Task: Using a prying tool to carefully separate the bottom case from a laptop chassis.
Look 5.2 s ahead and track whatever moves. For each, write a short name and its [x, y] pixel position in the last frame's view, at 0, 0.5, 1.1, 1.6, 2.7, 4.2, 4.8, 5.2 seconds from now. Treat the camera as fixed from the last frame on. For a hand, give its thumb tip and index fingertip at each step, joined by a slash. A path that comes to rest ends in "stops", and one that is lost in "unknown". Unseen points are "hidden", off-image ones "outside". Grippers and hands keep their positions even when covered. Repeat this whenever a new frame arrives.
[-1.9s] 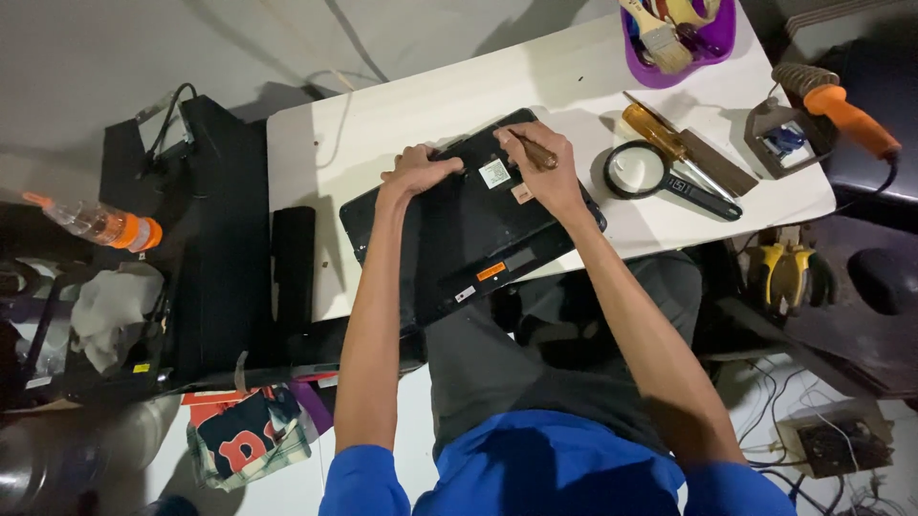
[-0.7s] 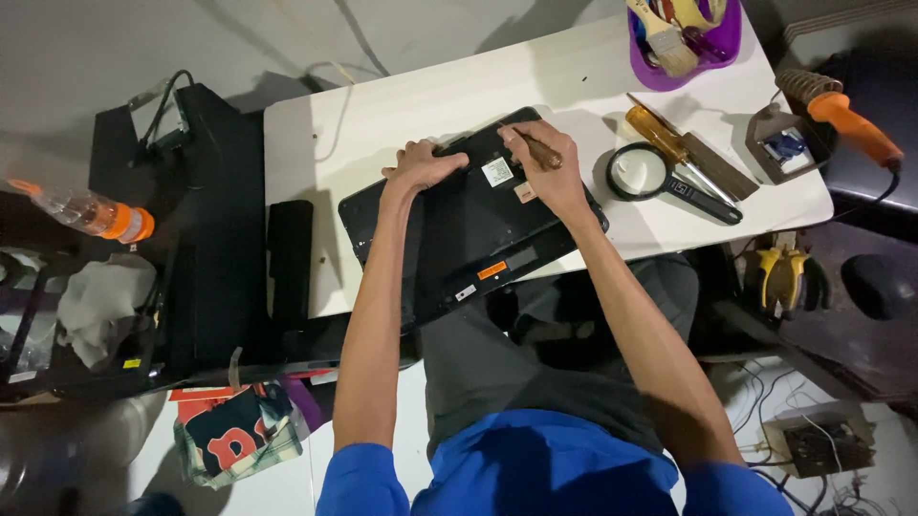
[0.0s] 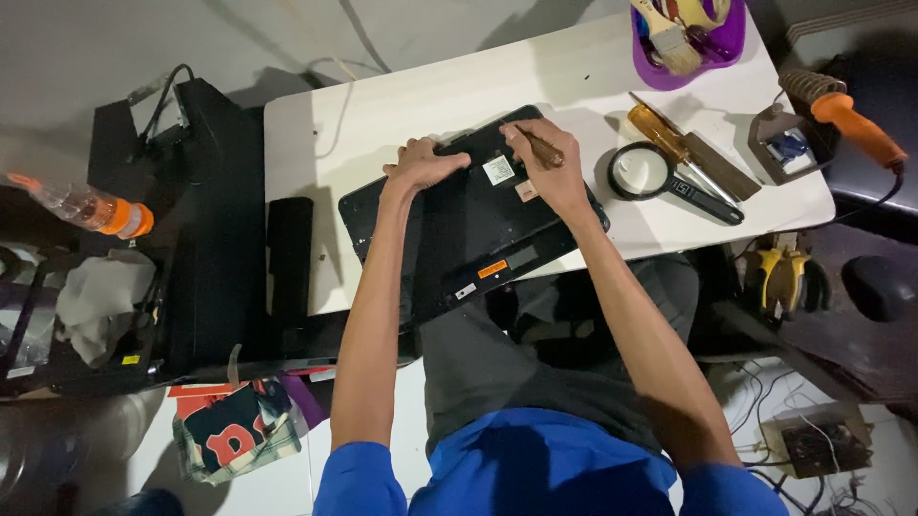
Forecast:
brown-handled screwdriver-like prying tool: [541, 145] [541, 145] [539, 145] [539, 146] [531, 153] stops
right hand: [506, 127]/[503, 127] [508, 127]/[505, 127] [507, 126]/[503, 124] [507, 124]/[502, 124] [491, 148]/[494, 142] stops

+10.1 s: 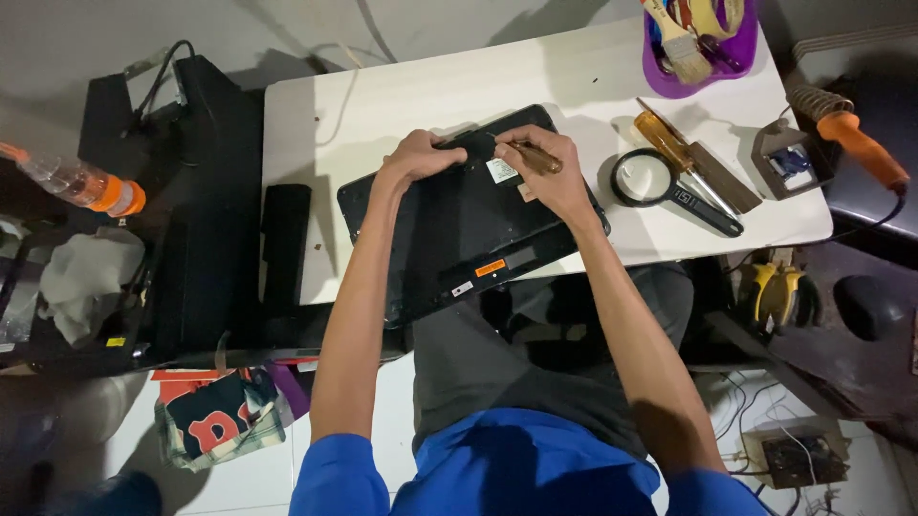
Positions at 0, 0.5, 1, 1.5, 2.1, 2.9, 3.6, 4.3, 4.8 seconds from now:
left hand: [480, 157]/[441, 146] [470, 159]/[446, 144] [473, 161]/[450, 139] [440, 126]/[438, 135] [420, 135]/[407, 87] [465, 158]/[451, 142] [476, 158]/[454, 142] [468, 157]/[456, 141] [467, 170]/[456, 141]

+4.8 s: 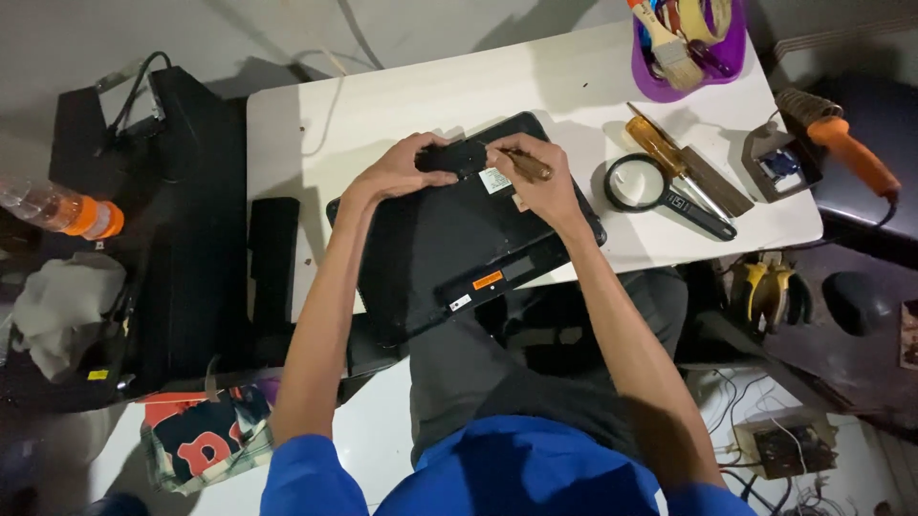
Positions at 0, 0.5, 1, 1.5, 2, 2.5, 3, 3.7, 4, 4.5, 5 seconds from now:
left hand: [459, 177]/[447, 146] [464, 165]/[448, 144] [463, 171]/[446, 144] [466, 173]/[446, 146] [464, 170]/[446, 147] [467, 171]/[446, 147] [463, 174]/[445, 147] [468, 176]/[446, 146] [460, 165]/[444, 147] [450, 148]/[450, 145] [453, 149]/[450, 141]
right hand: [489, 150]/[486, 144] [488, 145]/[486, 141] [488, 145]/[486, 140] [490, 147]/[485, 141] [489, 149]/[487, 142] [487, 149]/[486, 142] [489, 147]/[486, 144] [489, 148]/[487, 142] [488, 148]/[487, 142] [487, 147]/[487, 151] [482, 158]/[486, 170]

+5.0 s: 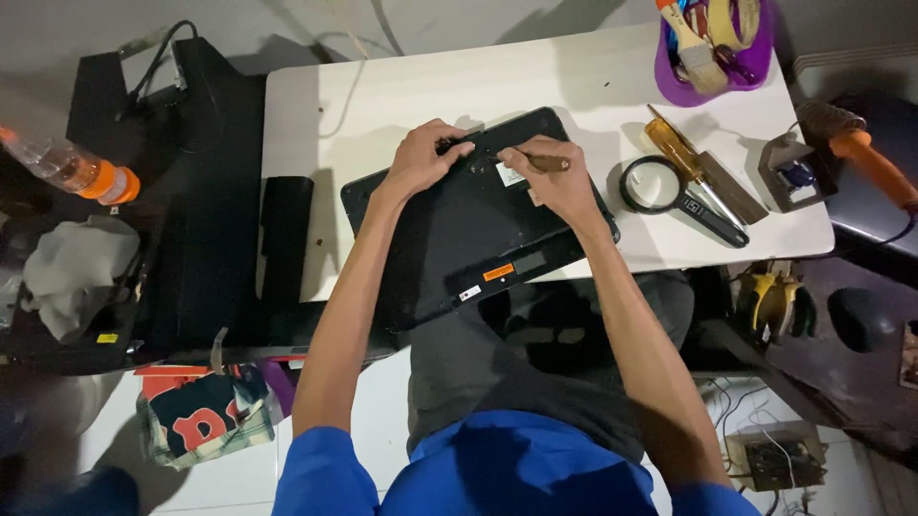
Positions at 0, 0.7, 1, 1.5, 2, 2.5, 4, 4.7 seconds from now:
brown-handled screwdriver-like prying tool: [541, 162] [545, 155] [573, 100] [475, 137] [441, 114] [461, 131] [481, 166] [524, 146]
left hand: [471, 141]/[469, 133] [408, 108]/[425, 105] [418, 103]/[426, 105] [476, 127]/[471, 127] [440, 109]/[445, 114] [467, 138]/[466, 121] [470, 148]/[477, 142] [472, 161]/[452, 139]
right hand: [502, 150]/[505, 163] [511, 144]/[516, 130] [534, 117]/[522, 129] [481, 146]/[482, 144] [520, 123]/[508, 123] [531, 120]/[543, 109] [500, 180]/[487, 164] [499, 142]/[512, 135]

